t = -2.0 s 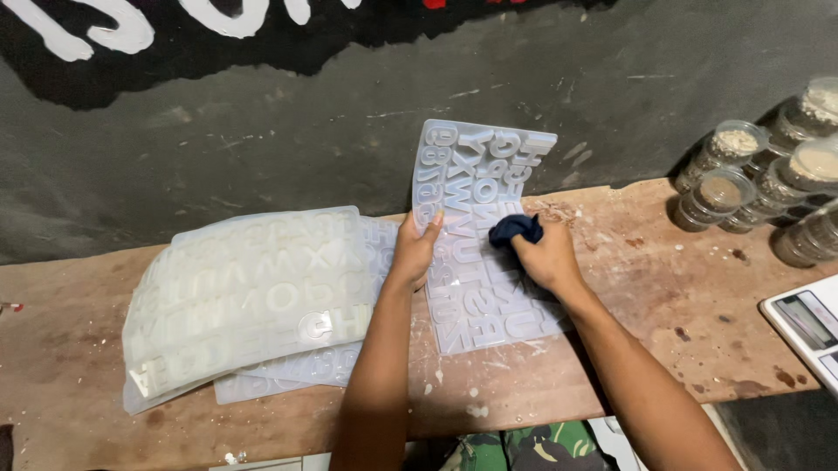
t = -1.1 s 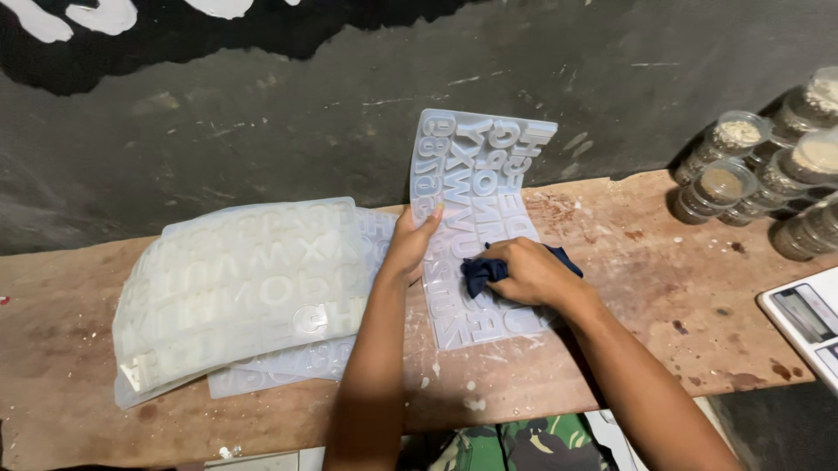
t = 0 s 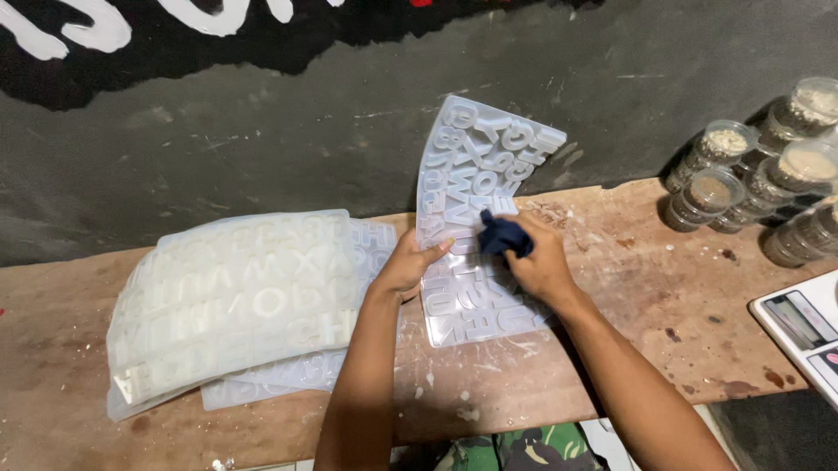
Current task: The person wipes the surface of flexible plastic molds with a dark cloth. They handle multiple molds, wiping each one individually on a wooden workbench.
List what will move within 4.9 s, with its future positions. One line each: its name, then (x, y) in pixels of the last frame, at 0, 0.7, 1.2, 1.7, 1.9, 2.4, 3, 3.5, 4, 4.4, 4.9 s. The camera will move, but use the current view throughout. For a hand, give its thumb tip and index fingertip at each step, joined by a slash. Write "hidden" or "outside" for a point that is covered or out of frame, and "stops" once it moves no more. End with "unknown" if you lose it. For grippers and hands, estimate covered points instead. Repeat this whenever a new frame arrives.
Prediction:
dark navy cloth: (505, 235) (508, 284) (508, 283) (496, 282) (510, 246) (506, 279) (507, 283) (516, 281) (501, 263) (519, 281) (502, 249)
right hand: (500, 248)/(493, 219) (480, 290)/(481, 274) (481, 293)/(486, 282) (484, 289)/(494, 290) (499, 249)/(507, 263) (475, 298)/(458, 264) (465, 293)/(455, 280) (490, 295)/(490, 289) (498, 270)/(489, 261) (491, 292)/(482, 278) (500, 256)/(505, 261)

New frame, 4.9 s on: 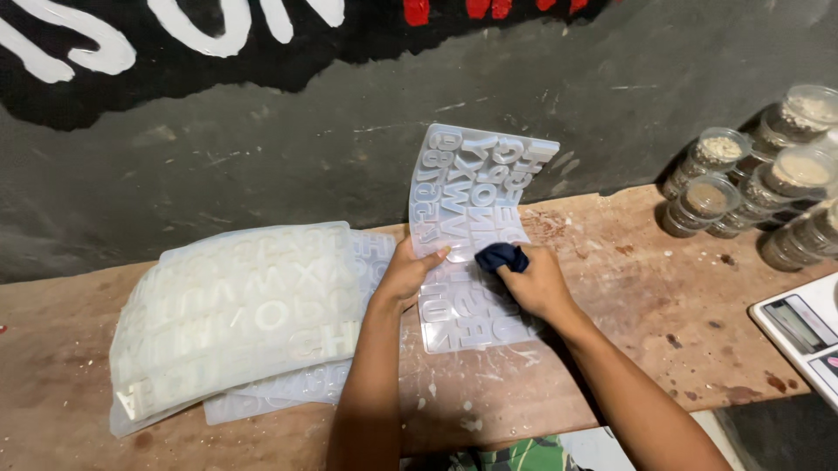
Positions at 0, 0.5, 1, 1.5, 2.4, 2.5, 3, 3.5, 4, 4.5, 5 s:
dark navy cloth: (503, 259) (522, 289) (505, 292) (501, 266) (536, 242) (549, 243) (511, 305) (522, 287) (514, 290) (512, 302) (510, 310)
left hand: (451, 250)/(444, 233) (452, 252)/(445, 232) (454, 250)/(446, 230) (453, 251)/(447, 233) (455, 252)/(450, 233) (455, 252)/(451, 232) (462, 267)/(457, 234) (472, 294)/(472, 258) (462, 287)/(462, 253) stops
right hand: (501, 265)/(506, 270) (493, 299)/(491, 290) (477, 300)/(458, 283) (503, 275)/(496, 268) (539, 247)/(534, 236) (544, 247)/(537, 226) (484, 322)/(471, 293) (508, 286)/(498, 266) (502, 287)/(495, 270) (492, 319)/(474, 290) (477, 309)/(481, 311)

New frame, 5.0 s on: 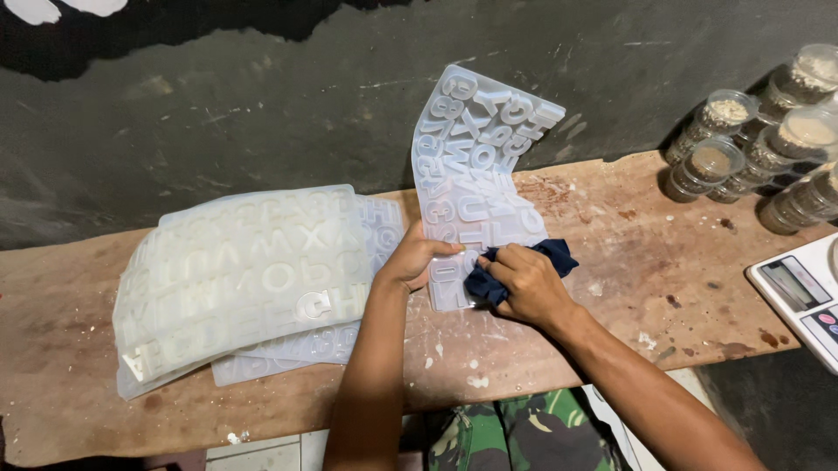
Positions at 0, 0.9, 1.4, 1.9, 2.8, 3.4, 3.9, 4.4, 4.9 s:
left hand: (466, 249)/(465, 216) (467, 247)/(465, 211) (464, 246)/(462, 212) (466, 246)/(466, 213) (453, 239)/(452, 213) (455, 242)/(454, 216) (450, 240)/(449, 216) (448, 240)/(445, 214) (443, 239)/(441, 212)
right hand: (483, 270)/(486, 273) (499, 266)/(488, 234) (483, 284)/(474, 270) (499, 257)/(493, 236) (468, 301)/(463, 280) (487, 282)/(465, 251) (491, 276)/(482, 261) (497, 275)/(482, 248) (484, 285)/(491, 280)

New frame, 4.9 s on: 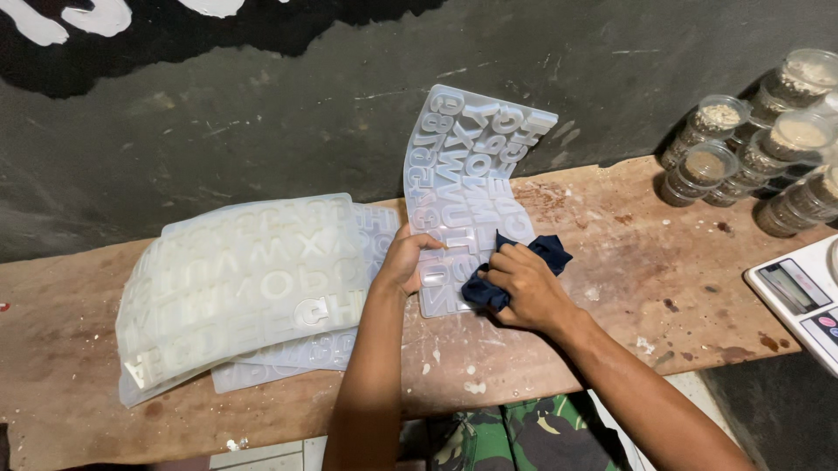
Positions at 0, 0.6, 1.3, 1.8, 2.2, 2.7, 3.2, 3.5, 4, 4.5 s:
dark navy cloth: (513, 272) (500, 273) (516, 264) (508, 274) (514, 273) (517, 261) (520, 278) (519, 282) (508, 293) (499, 288)
right hand: (481, 292)/(488, 287) (477, 300)/(454, 265) (511, 264)/(504, 258) (476, 297)/(475, 292) (488, 293)/(487, 287) (513, 265)/(507, 255) (493, 299)/(487, 287) (490, 304)/(503, 305) (482, 320)/(478, 303) (472, 318)/(465, 300)

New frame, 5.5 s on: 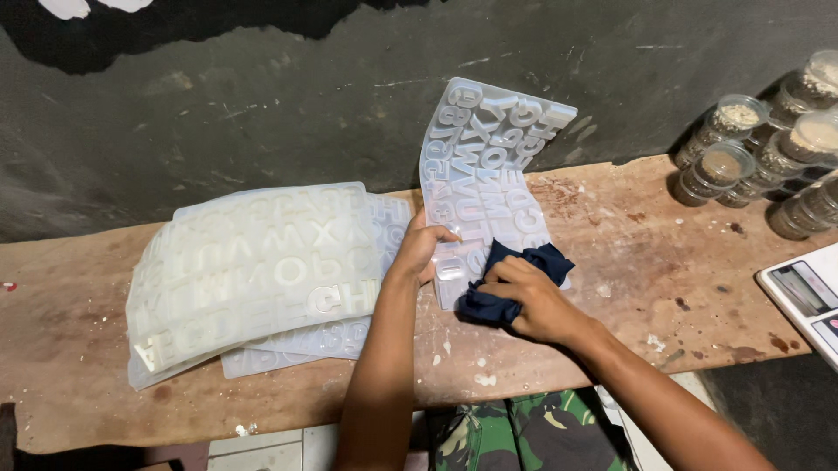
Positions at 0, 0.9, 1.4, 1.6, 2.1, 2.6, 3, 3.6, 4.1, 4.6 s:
translucent silicone alphabet mold: (484, 195) (485, 194) (484, 194) (482, 195) (483, 194) (485, 195) (486, 195) (485, 197) (493, 210) (503, 233)
dark navy cloth: (511, 283) (521, 280) (523, 275) (518, 277) (526, 272) (527, 290) (537, 277) (596, 227) (551, 229) (560, 249)
right hand: (497, 304)/(481, 297) (502, 311)/(494, 286) (508, 285)/(498, 264) (505, 302)/(478, 278) (515, 285)/(511, 264) (504, 318)/(506, 313) (519, 291)/(528, 294) (594, 225)/(622, 191) (526, 182)/(536, 198) (528, 208)/(540, 215)

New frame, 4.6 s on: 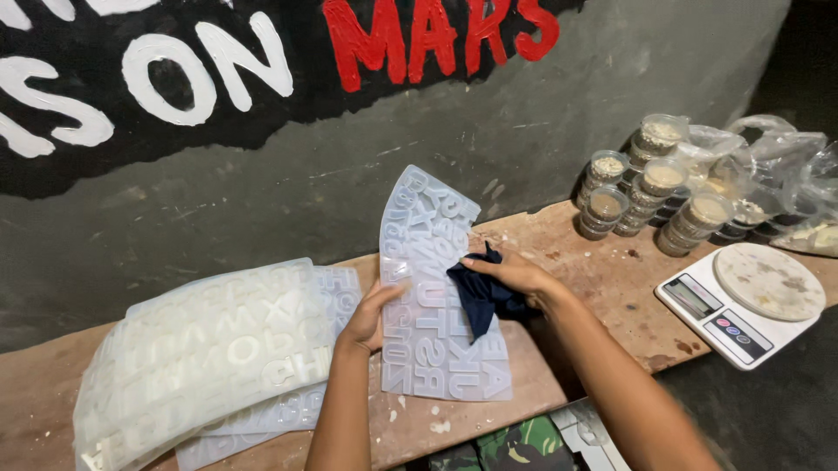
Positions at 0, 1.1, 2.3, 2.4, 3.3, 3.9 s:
translucent silicone alphabet mold: (437, 284) (548, 262) (561, 296) (549, 299) (562, 290) (557, 293)
dark navy cloth: (487, 290) (590, 224) (636, 216) (629, 252) (677, 340) (630, 273)
left hand: (402, 290)/(402, 266) (457, 268)/(448, 260) (508, 240)/(485, 221) (506, 240)/(485, 223) (515, 251)/(468, 224) (531, 249)/(526, 229)
right hand: (452, 259)/(467, 264) (547, 226)/(540, 221) (585, 228)/(587, 204) (600, 250)/(608, 217) (641, 313)/(640, 306) (583, 267)/(581, 245)

